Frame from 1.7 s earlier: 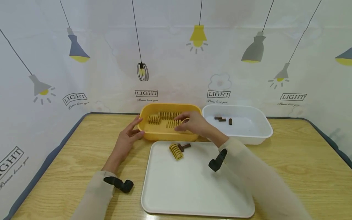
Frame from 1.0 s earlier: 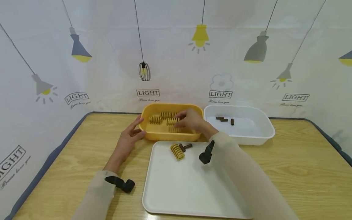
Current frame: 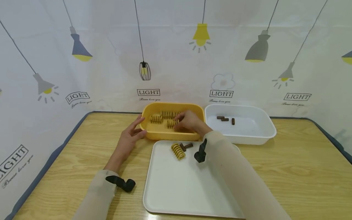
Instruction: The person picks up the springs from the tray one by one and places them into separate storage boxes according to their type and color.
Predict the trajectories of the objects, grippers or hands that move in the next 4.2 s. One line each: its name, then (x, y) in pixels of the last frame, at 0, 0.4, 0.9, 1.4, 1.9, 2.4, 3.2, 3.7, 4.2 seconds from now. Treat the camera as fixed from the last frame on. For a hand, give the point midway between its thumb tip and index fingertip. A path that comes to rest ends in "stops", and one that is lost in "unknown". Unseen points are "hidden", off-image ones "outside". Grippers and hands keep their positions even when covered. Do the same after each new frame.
right hand: (174, 124) (174, 123) (177, 118) (177, 119) (182, 123) (188, 132) (191, 145) (190, 147) (189, 147)

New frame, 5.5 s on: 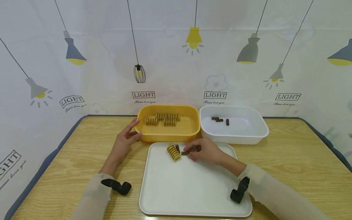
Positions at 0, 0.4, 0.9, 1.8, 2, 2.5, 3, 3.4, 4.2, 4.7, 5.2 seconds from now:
small brown spring: (185, 153) (186, 154) (186, 153) (208, 128) (210, 124) (211, 120) (210, 121) (209, 124) (208, 120) stops
right hand: (186, 152) (186, 153) (187, 153) (208, 128) (210, 125) (210, 122) (209, 122) (208, 124) (209, 122) (206, 118) (186, 139)

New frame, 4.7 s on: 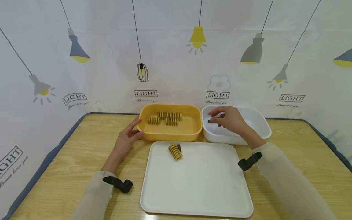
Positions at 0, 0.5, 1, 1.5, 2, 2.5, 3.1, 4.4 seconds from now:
yellow coil spring: (175, 152) (175, 152) (174, 152) (170, 157) (169, 153) (162, 127) (155, 125) (154, 127)
right hand: (208, 118) (188, 139) (173, 151) (169, 155) (168, 152) (162, 127) (155, 124) (155, 125)

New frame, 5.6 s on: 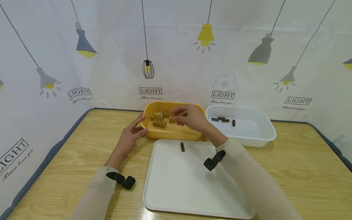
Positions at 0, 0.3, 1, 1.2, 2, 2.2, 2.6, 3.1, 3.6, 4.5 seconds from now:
small brown spring: (183, 147) (183, 147) (183, 146) (181, 147) (178, 152) (178, 153) (179, 153) (194, 137) (219, 125) (222, 122)
right hand: (173, 117) (180, 128) (182, 147) (182, 147) (179, 151) (179, 152) (180, 152) (194, 137) (218, 126) (221, 123)

